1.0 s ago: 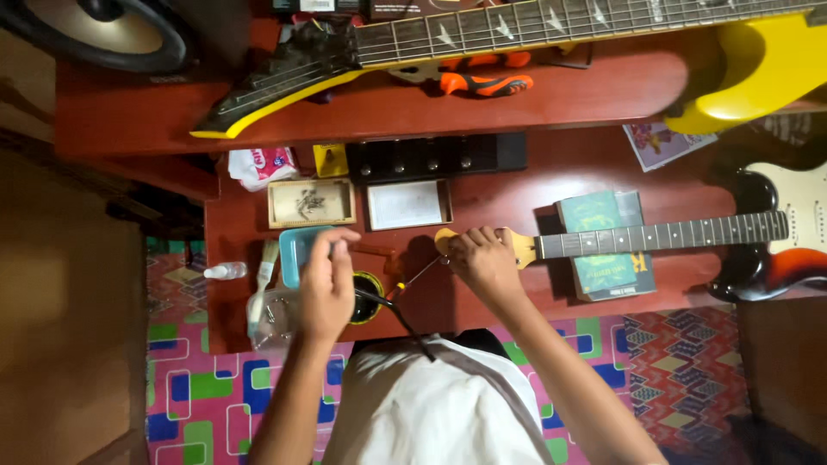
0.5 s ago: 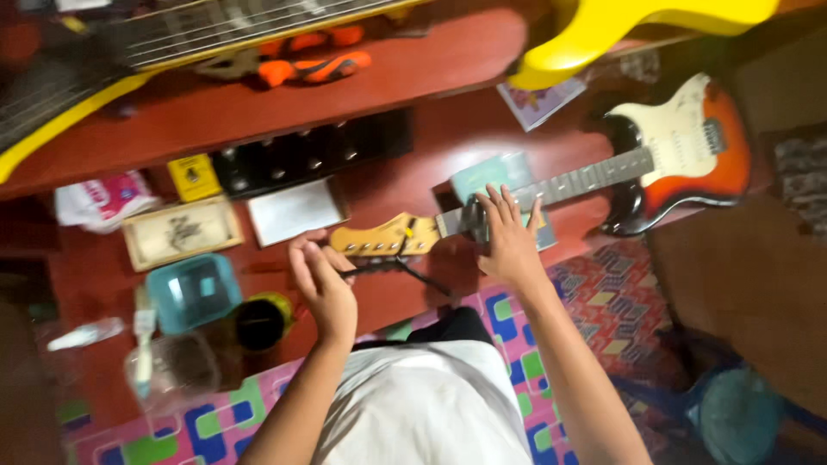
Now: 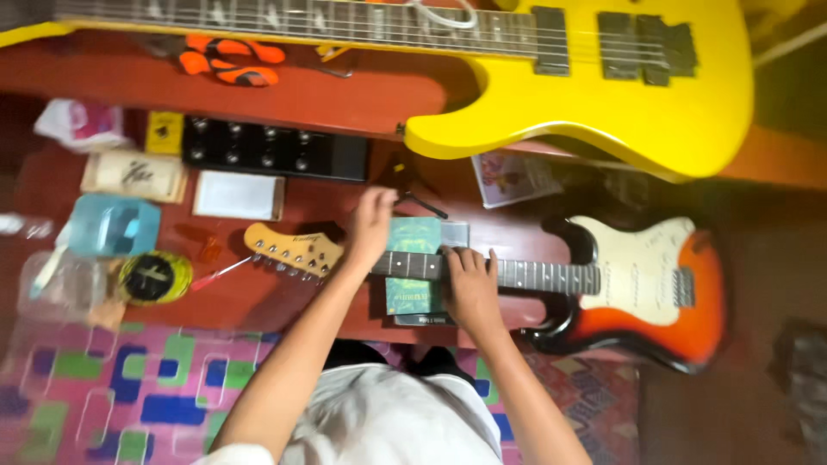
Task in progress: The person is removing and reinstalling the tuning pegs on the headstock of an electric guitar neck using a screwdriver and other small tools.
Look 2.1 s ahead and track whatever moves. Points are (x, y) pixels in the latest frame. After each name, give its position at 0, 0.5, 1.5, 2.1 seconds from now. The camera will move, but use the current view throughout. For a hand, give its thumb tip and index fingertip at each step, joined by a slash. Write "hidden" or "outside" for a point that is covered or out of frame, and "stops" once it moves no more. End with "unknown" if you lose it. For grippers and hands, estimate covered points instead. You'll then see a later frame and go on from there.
black Y-shaped wrench with yellow band: (408, 195) (440, 194) stops
sunburst electric guitar: (581, 279) (581, 279) (584, 279) (563, 276)
left hand: (383, 189)/(389, 191) (424, 187)/(417, 187) (450, 307)/(382, 280) (469, 325)/(398, 282)
right hand: (453, 299)/(446, 249) (449, 292)/(443, 251) (484, 288)/(475, 237) (466, 290)/(468, 233)

